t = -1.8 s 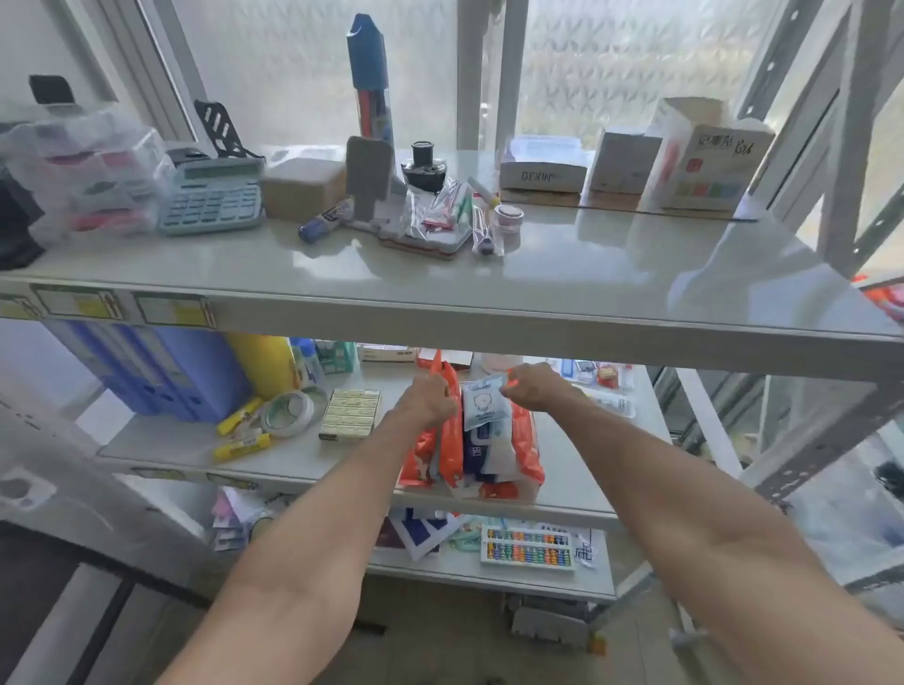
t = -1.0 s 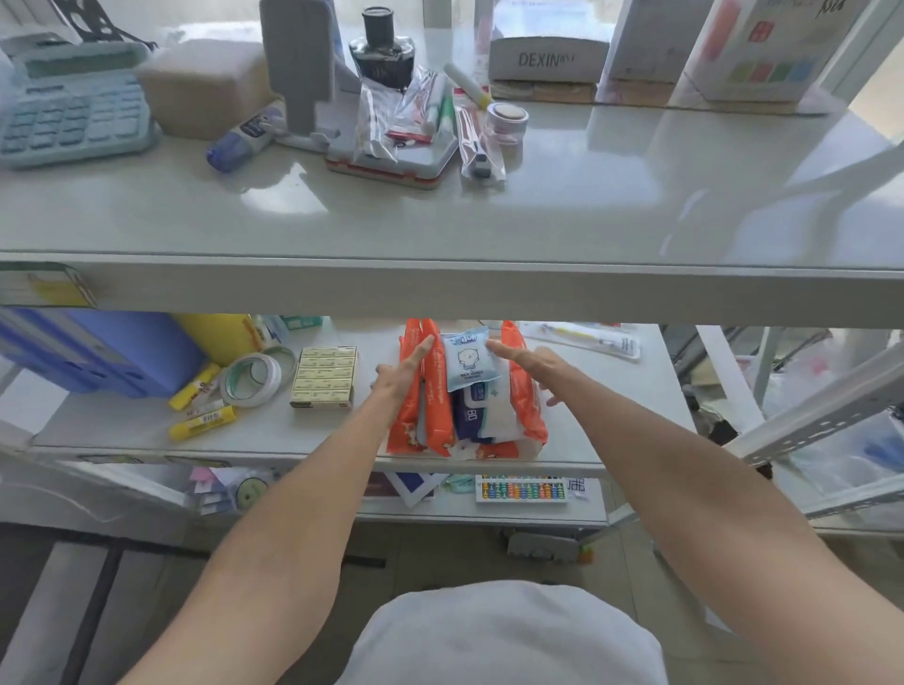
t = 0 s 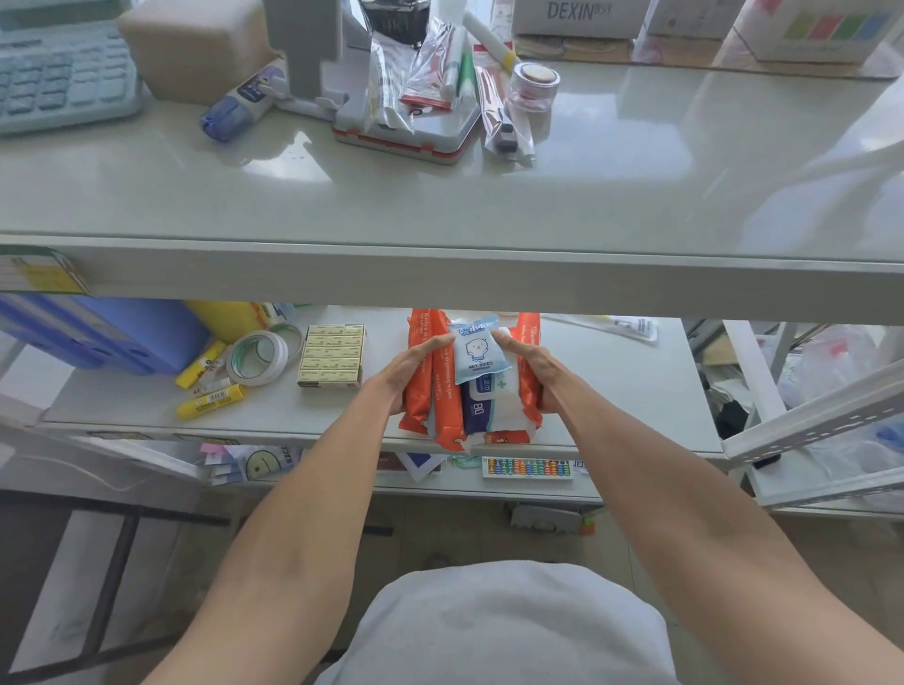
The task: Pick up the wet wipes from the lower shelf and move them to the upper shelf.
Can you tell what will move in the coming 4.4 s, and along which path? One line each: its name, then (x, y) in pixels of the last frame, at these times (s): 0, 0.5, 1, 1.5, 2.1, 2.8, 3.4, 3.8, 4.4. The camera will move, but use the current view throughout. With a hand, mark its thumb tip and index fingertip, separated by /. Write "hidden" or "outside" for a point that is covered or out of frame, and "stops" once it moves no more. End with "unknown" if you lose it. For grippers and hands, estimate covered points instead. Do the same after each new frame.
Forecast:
orange wet wipes pack: (528, 367) (539, 370) (609, 379) (737, 510) outside outside outside outside outside
orange wet wipes pack: (446, 381) (456, 382) (511, 384) (616, 450) outside outside outside outside outside
orange wet wipes pack: (418, 373) (428, 370) (484, 361) (608, 404) outside outside outside outside outside
orange wet wipes pack: (508, 436) (514, 436) (556, 453) (632, 544) outside outside outside outside outside
dark blue and white wipes pack: (490, 394) (500, 398) (554, 414) (649, 509) outside outside outside outside outside
small light blue wipes packet: (477, 349) (490, 350) (558, 362) (684, 460) outside outside outside outside outside
left hand: (458, 340)/(459, 358) (470, 348)/(466, 359) (538, 354)/(526, 356) (664, 441)/(644, 432) outside outside outside outside outside
right hand: (484, 337)/(495, 365) (493, 340)/(488, 364) (564, 348)/(549, 364) (702, 451)/(675, 451) outside outside outside outside outside

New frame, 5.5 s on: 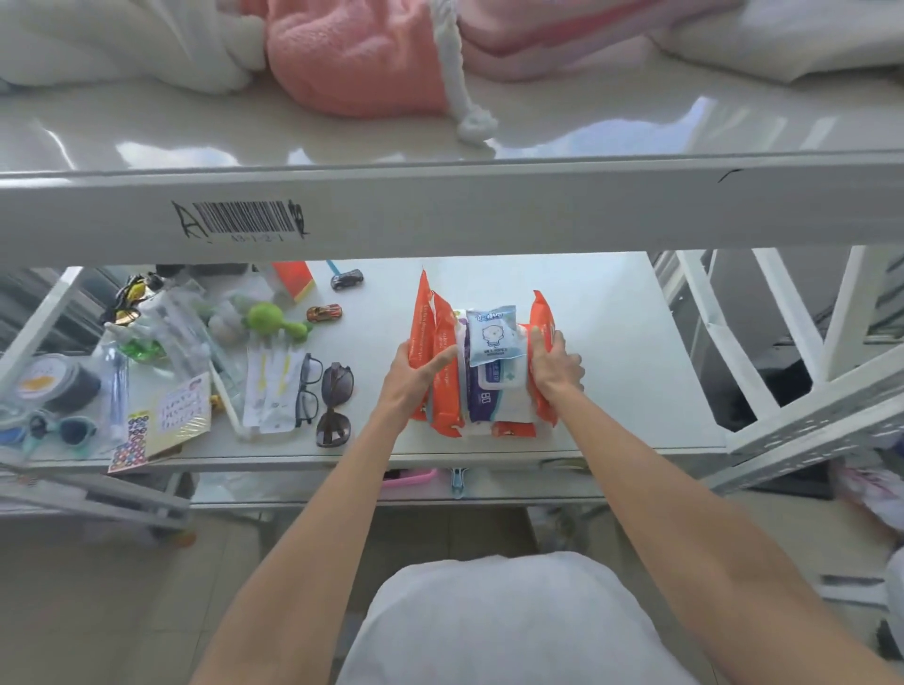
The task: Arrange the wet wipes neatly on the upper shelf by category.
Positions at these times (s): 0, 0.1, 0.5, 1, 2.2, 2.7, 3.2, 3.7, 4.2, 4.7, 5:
orange wet wipes pack: (541, 353) (541, 355) (541, 352) (577, 366) (612, 350) stops
orange wet wipes pack: (445, 367) (446, 366) (459, 363) (446, 364) (422, 347) (624, 340) (658, 351) (540, 329) (504, 323) (520, 328) (564, 327)
orange wet wipes pack: (422, 339) (423, 337) (438, 333) (425, 334) (359, 305) (531, 303) (537, 314) (454, 293) (424, 294) (393, 318) (363, 321)
small light blue wipes packet: hidden hidden hidden hidden hidden (555, 373) (575, 371) (490, 346) (455, 338) (448, 367) (448, 367)
left hand: (459, 342)/(427, 342) (465, 354)/(423, 343) (483, 352)/(430, 333) (459, 363)/(422, 346) (414, 344)/(413, 342) (541, 324)/(531, 333) (556, 333)/(544, 343) (483, 295)/(467, 309) (456, 306)/(441, 308) (420, 323)/(390, 344) (380, 321)/(355, 339)
right hand: (538, 328)/(557, 334) (537, 331)/(558, 333) (529, 335)/(559, 334) (570, 360)/(579, 367) (422, 352)/(453, 351) (639, 346)/(639, 346) (667, 354)/(641, 360) (547, 325)/(535, 328) (500, 313)/(494, 318) (518, 307)/(519, 314) (566, 315)/(570, 325)

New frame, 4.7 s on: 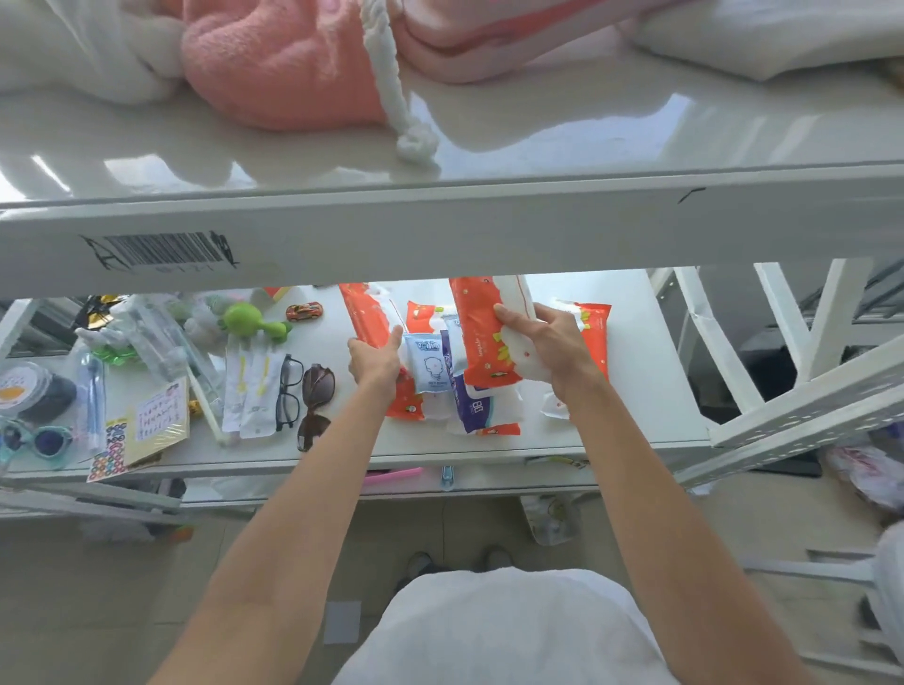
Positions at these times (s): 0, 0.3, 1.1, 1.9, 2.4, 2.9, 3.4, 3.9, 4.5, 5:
orange wet wipes pack: (499, 329) (545, 326) (638, 359) (633, 348) (642, 349) stops
orange wet wipes pack: (373, 318) (342, 321) (548, 339) (558, 355) (571, 343) (577, 345) (580, 351) stops
orange wet wipes pack: (410, 388) (410, 388) (410, 388) (410, 388) (410, 388) (410, 388) (416, 352) (401, 347) (334, 351) (426, 339)
dark blue and white wipes pack: (479, 398) (479, 398) (479, 398) (479, 398) (479, 398) (479, 398) (478, 389) (467, 374) (413, 373) (439, 379)
small light blue wipes packet: (455, 336) (455, 336) (455, 336) (455, 336) (455, 336) (455, 336) (464, 331) (451, 318) (394, 311) (394, 311)
small light blue wipes packet: (428, 362) (428, 362) (428, 362) (428, 362) (428, 362) (428, 362) (428, 370) (416, 355) (365, 371) (365, 371)
left hand: (400, 323)/(371, 344) (358, 322)/(335, 340) (563, 342)/(536, 344) (563, 348)/(555, 350) (576, 343)/(552, 348) (417, 334)/(423, 326) (426, 391)/(414, 384) (405, 332)/(403, 367) (316, 339)/(315, 364) (407, 330)/(426, 345)
right hand: (496, 309)/(498, 314) (547, 315)/(551, 324) (651, 353)/(666, 345) (609, 358)/(640, 330) (605, 358)/(611, 349) (553, 344)/(561, 317) (449, 370)/(504, 331) (448, 353)/(496, 314) (403, 356)/(452, 320) (445, 320)/(449, 337)

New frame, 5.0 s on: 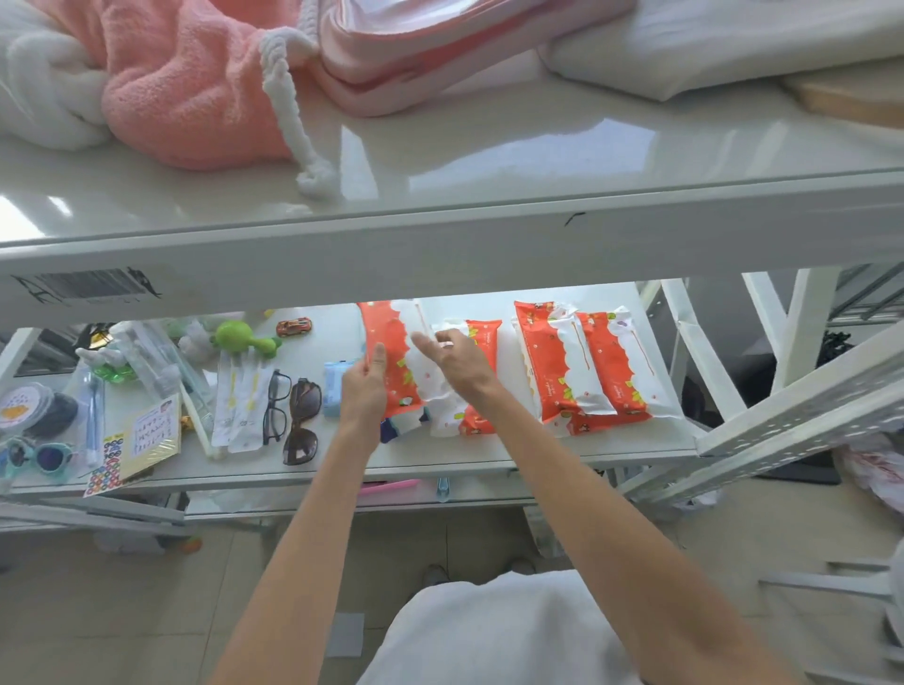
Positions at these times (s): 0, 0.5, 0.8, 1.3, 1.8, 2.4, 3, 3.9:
orange wet wipes pack: (400, 353) (620, 347) (625, 359) (622, 358) (617, 358) (608, 371) stops
orange wet wipes pack: (473, 377) (476, 364) (473, 368) (497, 381) (501, 343) (547, 363) (560, 355) (560, 355)
dark blue and white wipes pack: (395, 422) (395, 422) (395, 422) (395, 422) (395, 422) (395, 422) (382, 385) (401, 391)
dark blue and white wipes pack: hidden (429, 373) (429, 373) (429, 373) (429, 373) (429, 373) (429, 373) (458, 385)
left hand: (382, 344)/(402, 358) (502, 385)/(471, 366) (496, 391)/(479, 370) (520, 386)/(461, 374) (499, 331)/(480, 348) (548, 354)/(545, 345) (401, 372)/(401, 360) (403, 392)/(394, 374)
right hand: (417, 334)/(425, 350) (640, 338)/(656, 322) (644, 356)/(655, 343) (634, 349)/(645, 354) (623, 355)/(645, 352) (606, 367)/(628, 360) (508, 347)/(501, 335) (465, 378)/(484, 359)

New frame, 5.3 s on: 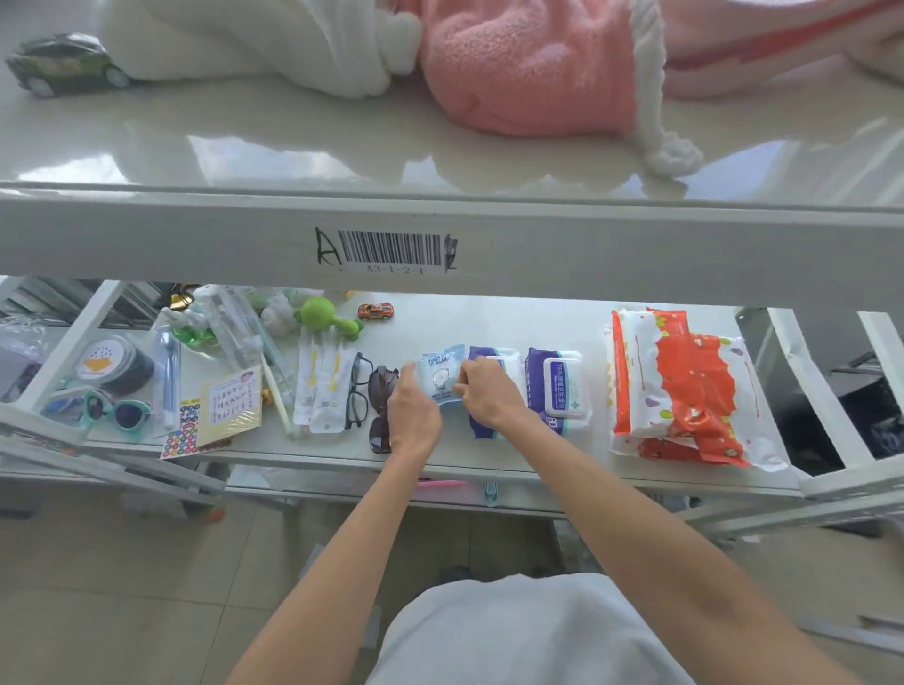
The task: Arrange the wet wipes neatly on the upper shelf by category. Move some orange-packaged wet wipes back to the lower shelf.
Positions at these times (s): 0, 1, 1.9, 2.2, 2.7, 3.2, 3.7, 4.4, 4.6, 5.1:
orange wet wipes pack: (718, 397) (713, 397) (520, 446) (268, 663) outside outside outside outside outside outside
orange wet wipes pack: (661, 374) (653, 385) (446, 490) outside outside outside outside outside outside outside
left hand: (411, 401)/(413, 366) (694, 371)/(646, 394) (472, 498)/(466, 475) outside outside outside outside outside outside outside
right hand: (457, 384)/(463, 387) (720, 386)/(733, 414) (502, 444)/(491, 437) outside/(244, 679) outside outside outside outside outside outside

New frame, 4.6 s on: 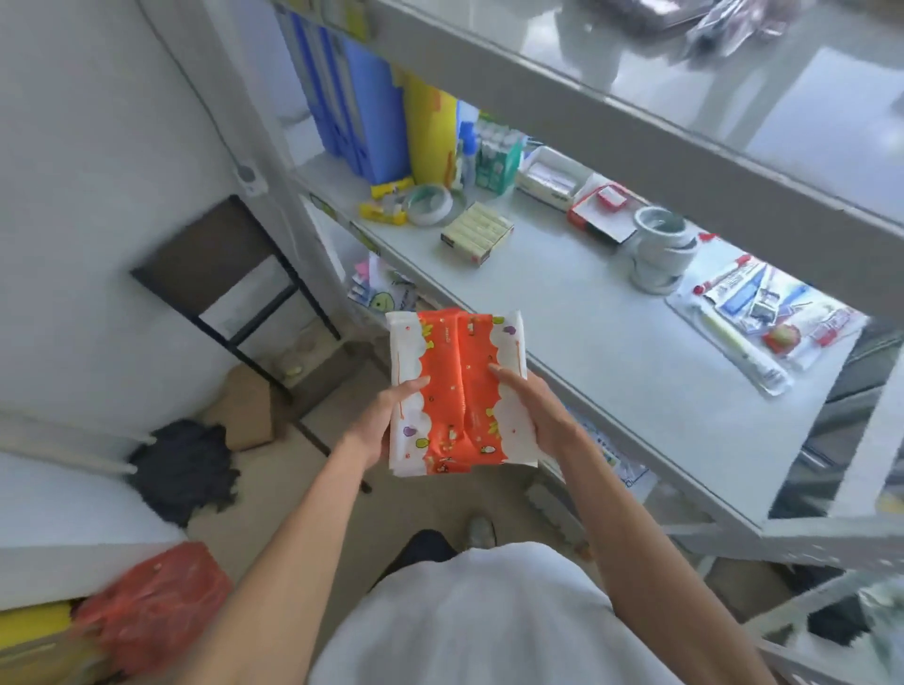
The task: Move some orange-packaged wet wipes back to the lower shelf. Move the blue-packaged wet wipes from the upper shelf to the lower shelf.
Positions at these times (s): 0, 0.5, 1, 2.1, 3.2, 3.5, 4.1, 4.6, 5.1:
orange wet wipes pack: (496, 390) (574, 311) (562, 311) hidden hidden hidden hidden hidden hidden
orange wet wipes pack: (427, 391) (524, 282) (519, 279) hidden hidden hidden hidden hidden hidden
left hand: (431, 382)/(439, 381) (537, 266)/(545, 274) (539, 254)/(530, 238) outside outside outside outside outside outside
right hand: (486, 367)/(484, 370) (585, 286)/(595, 310) (585, 281)/(599, 313) outside outside outside outside outside outside

